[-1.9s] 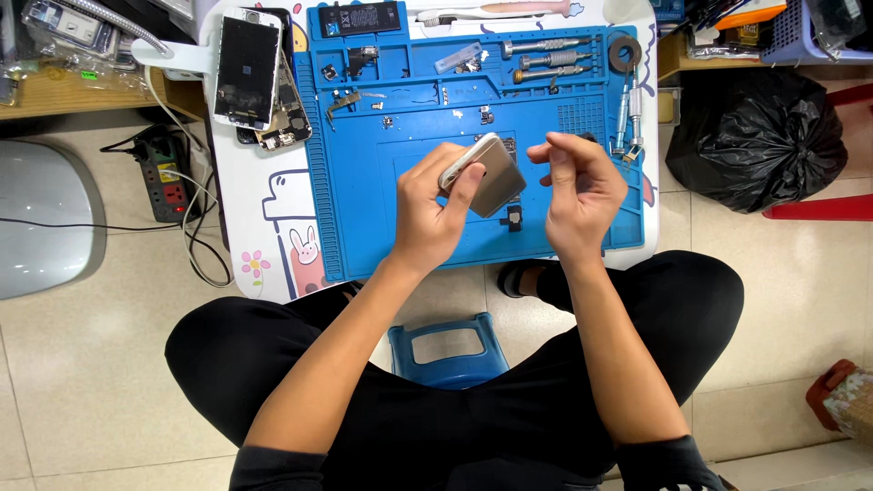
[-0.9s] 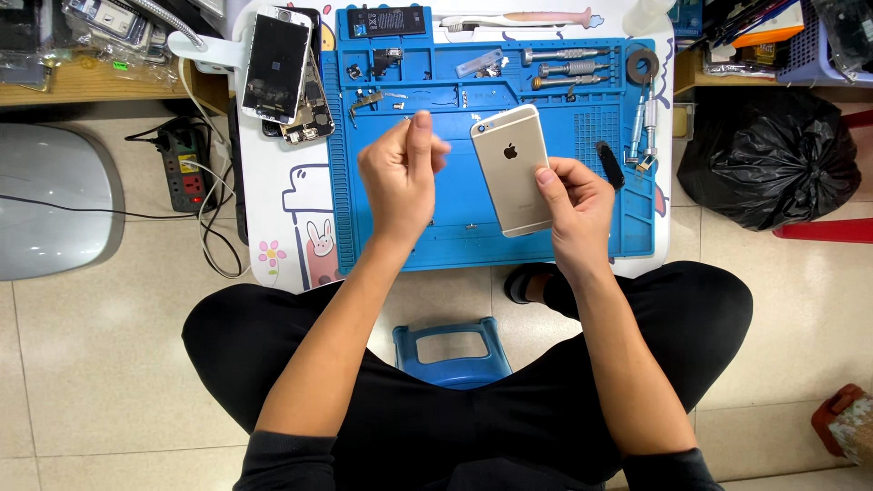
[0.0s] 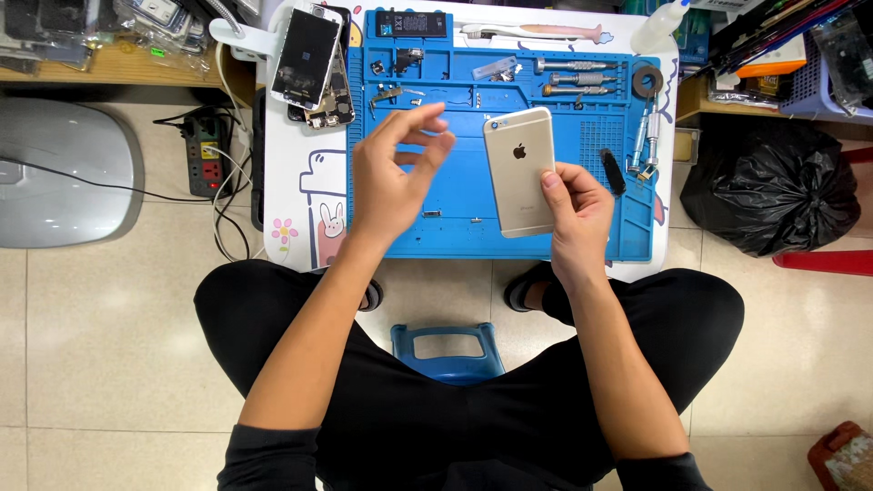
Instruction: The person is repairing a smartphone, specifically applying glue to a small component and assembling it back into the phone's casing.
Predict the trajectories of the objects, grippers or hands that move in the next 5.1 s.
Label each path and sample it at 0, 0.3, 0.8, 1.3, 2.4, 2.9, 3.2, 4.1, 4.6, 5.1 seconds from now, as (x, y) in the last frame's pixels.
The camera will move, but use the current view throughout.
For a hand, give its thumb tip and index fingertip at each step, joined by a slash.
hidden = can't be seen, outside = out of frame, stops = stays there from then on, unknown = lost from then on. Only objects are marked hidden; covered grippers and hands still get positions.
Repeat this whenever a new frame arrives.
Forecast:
gold iPhone back casing: (522, 172) (493, 197) (506, 192) (500, 193) (496, 195) (498, 193) (496, 190) (488, 199) (492, 193) (487, 160)
left hand: (455, 135)/(446, 107) (496, 156)/(491, 137) (480, 170)/(491, 131) (473, 157)/(489, 136) (423, 117)/(450, 167) (425, 130)/(457, 128) (429, 129)/(457, 115) (472, 138)/(479, 190) (506, 187)/(497, 117) (487, 155)/(494, 138)
right hand: (547, 173)/(538, 173) (511, 195)/(510, 196) (528, 188)/(525, 194) (520, 191)/(519, 194) (514, 195)/(515, 199) (516, 193)/(516, 196) (511, 195)/(513, 194) (505, 202)/(505, 204) (509, 197)/(510, 197) (553, 174)/(542, 161)

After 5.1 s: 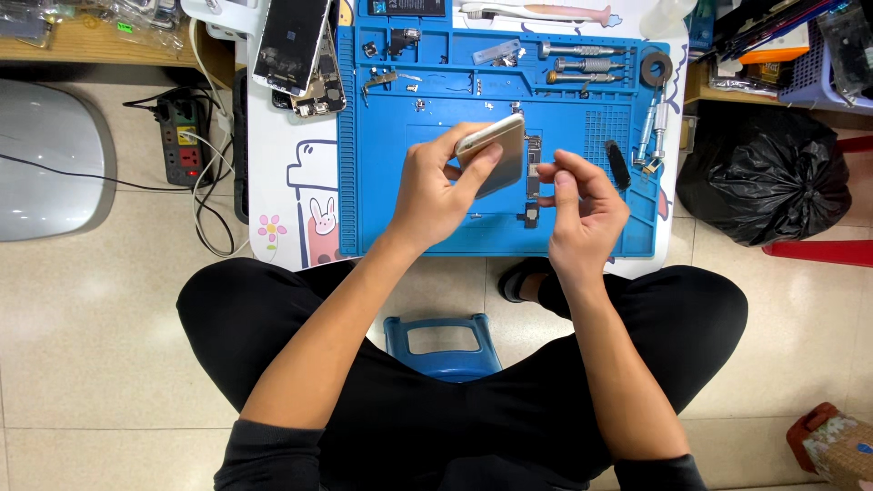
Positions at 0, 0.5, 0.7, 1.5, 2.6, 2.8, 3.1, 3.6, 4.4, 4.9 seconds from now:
gold iPhone back casing: (495, 155) (508, 164) (507, 161) (494, 172) (506, 172) (506, 171) (507, 173) (507, 174) (503, 173) (514, 166)
left hand: (495, 150)/(503, 132) (507, 170)/(526, 137) (508, 170)/(523, 134) (515, 183)/(520, 149) (548, 213)/(535, 148) (548, 212)/(537, 142) (543, 214)/(540, 144) (536, 213)/(542, 142) (532, 203)/(537, 143) (528, 191)/(539, 145)
right hand: (563, 171)/(552, 157) (539, 172)/(534, 163) (535, 172)/(528, 159) (517, 167)/(511, 162) (516, 177)/(512, 174) (515, 177)/(512, 182) (516, 175)/(518, 185) (511, 176)/(514, 192) (519, 172)/(518, 184) (526, 170)/(529, 179)

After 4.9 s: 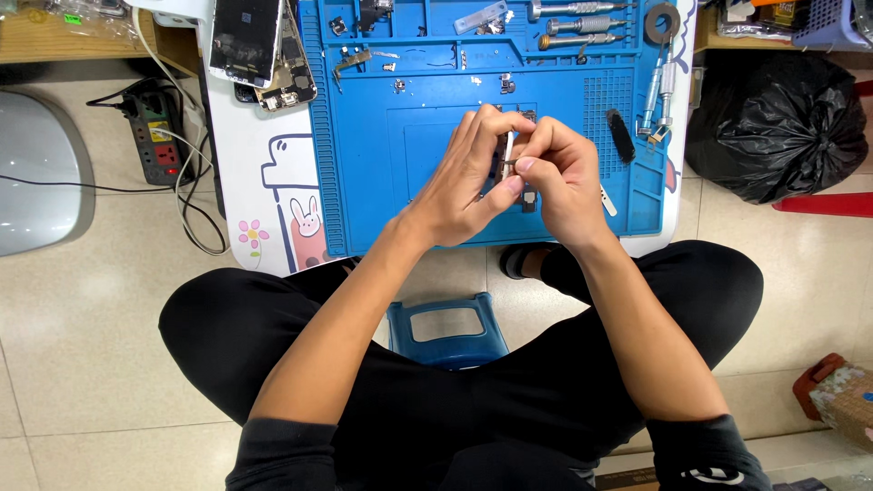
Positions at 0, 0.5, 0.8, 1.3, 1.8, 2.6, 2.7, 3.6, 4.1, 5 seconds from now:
small metal blade: (510, 162) (504, 159) (502, 161) (496, 179) (496, 179) (496, 174) (496, 174) (496, 170) (495, 171) (489, 175)
left hand: (522, 186)/(533, 131) (498, 168)/(528, 142) (488, 161)/(523, 143) (493, 191)/(514, 137) (493, 184)/(520, 132) (490, 174)/(514, 137) (489, 176)/(516, 137) (485, 167)/(513, 144) (479, 169)/(511, 146) (485, 183)/(512, 139)
right hand: (520, 157)/(524, 166) (509, 157)/(515, 167) (507, 159)/(511, 171) (502, 177)/(509, 192) (500, 180)/(519, 203) (497, 174)/(518, 202) (498, 174)/(519, 202) (499, 169)/(518, 197) (502, 170)/(518, 197) (495, 176)/(511, 205)

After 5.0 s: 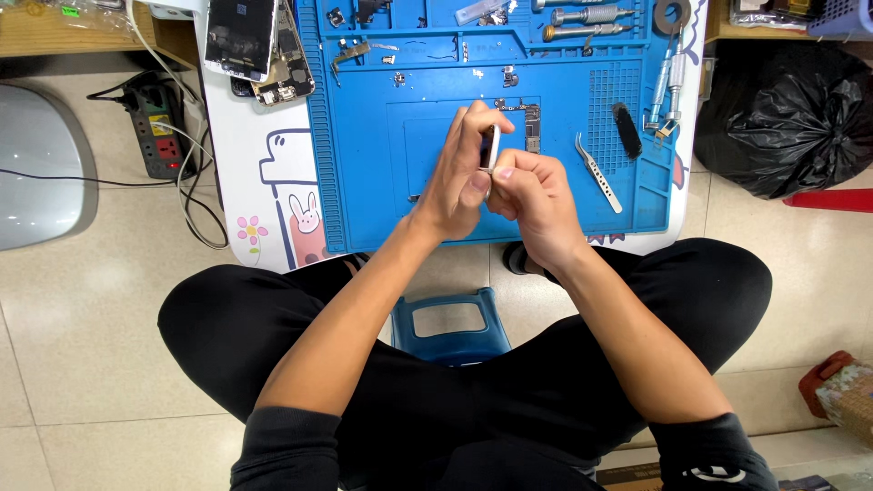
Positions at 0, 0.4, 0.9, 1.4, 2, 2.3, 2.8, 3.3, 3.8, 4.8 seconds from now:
small metal blade: (488, 170) (500, 179) (501, 167) (501, 171) (504, 180) (504, 176) (500, 175) (502, 169) (499, 166) (494, 166)
left hand: (483, 179)/(513, 133) (496, 189)/(521, 142) (485, 167)/(510, 137) (495, 179)/(516, 134) (499, 185)/(519, 141) (496, 176)/(512, 148) (489, 177)/(510, 150) (488, 167)/(506, 150) (481, 163)/(513, 140) (481, 163)/(516, 137)
right hand: (495, 171)/(511, 201) (500, 179)/(519, 208) (507, 175)/(517, 200) (508, 175)/(532, 200) (511, 183)/(538, 205) (513, 179)/(540, 201) (508, 180)/(537, 202) (505, 173)/(535, 198) (502, 170)/(532, 197) (496, 171)/(529, 195)

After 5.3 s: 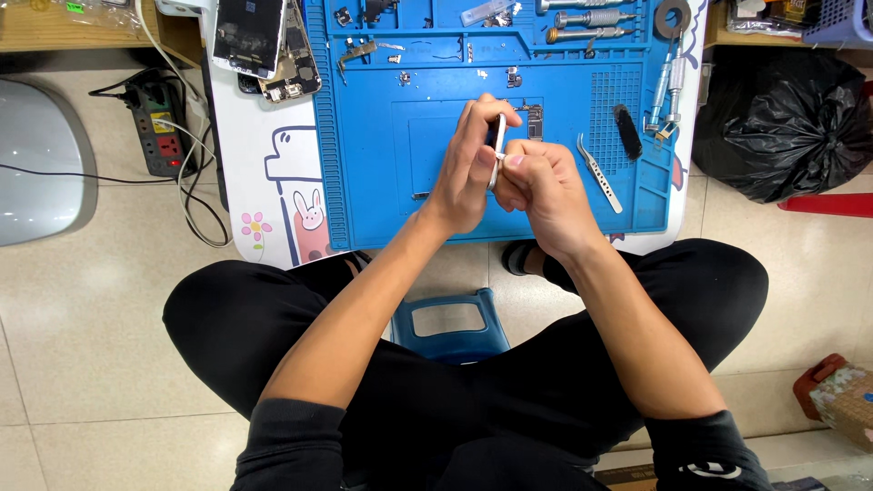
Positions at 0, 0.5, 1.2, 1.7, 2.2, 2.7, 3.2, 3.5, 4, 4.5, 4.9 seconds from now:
small metal blade: (501, 157) (499, 153) (499, 157) (497, 156) (496, 142) (496, 143) (505, 148) (499, 150) (492, 139) (511, 131) (515, 158)
left hand: (483, 151)/(519, 129) (489, 157)/(516, 135) (488, 157)/(516, 140) (485, 151)/(513, 139) (474, 152)/(515, 132) (480, 153)/(513, 134) (500, 142)/(536, 127) (495, 146)/(535, 107) (486, 138)/(523, 127) (465, 142)/(522, 115) (443, 157)/(526, 121)
right hand: (507, 161)/(530, 190) (505, 157)/(531, 189) (504, 163)/(534, 188) (503, 160)/(528, 189) (506, 150)/(526, 181) (505, 149)/(525, 179) (510, 149)/(533, 184) (504, 152)/(522, 188) (502, 152)/(509, 186) (517, 138)/(508, 177) (513, 165)/(507, 185)

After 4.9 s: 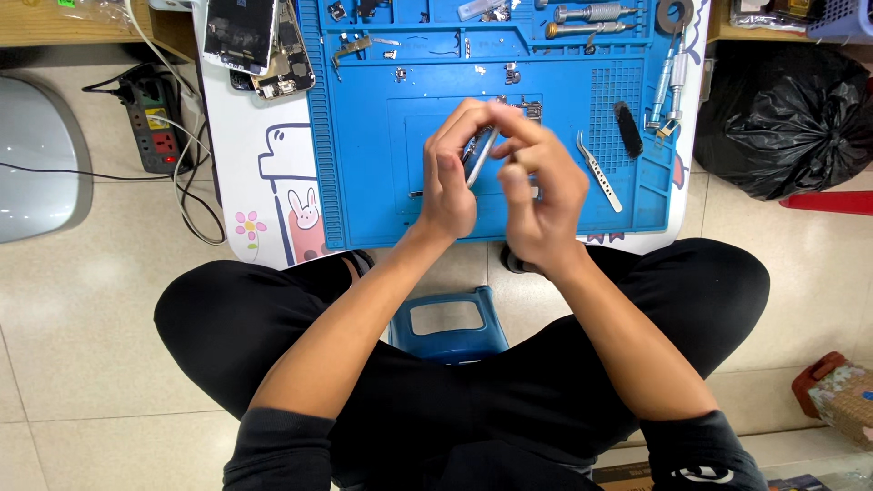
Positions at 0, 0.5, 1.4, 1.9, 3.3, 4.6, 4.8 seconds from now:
small metal blade: (513, 157) (538, 152) (473, 160) (470, 165) (476, 162) (518, 154) (537, 132)
left hand: (438, 157)/(524, 119) (441, 156)/(515, 120) (456, 165)/(512, 107) (466, 161)/(513, 115) (474, 156)/(521, 115) (439, 145)/(519, 112) (442, 143)/(514, 122)
right hand: (511, 165)/(504, 184) (537, 164)/(521, 179) (480, 168)/(476, 194) (478, 174)/(480, 200) (480, 168)/(485, 200) (520, 166)/(506, 195) (536, 149)/(520, 176)

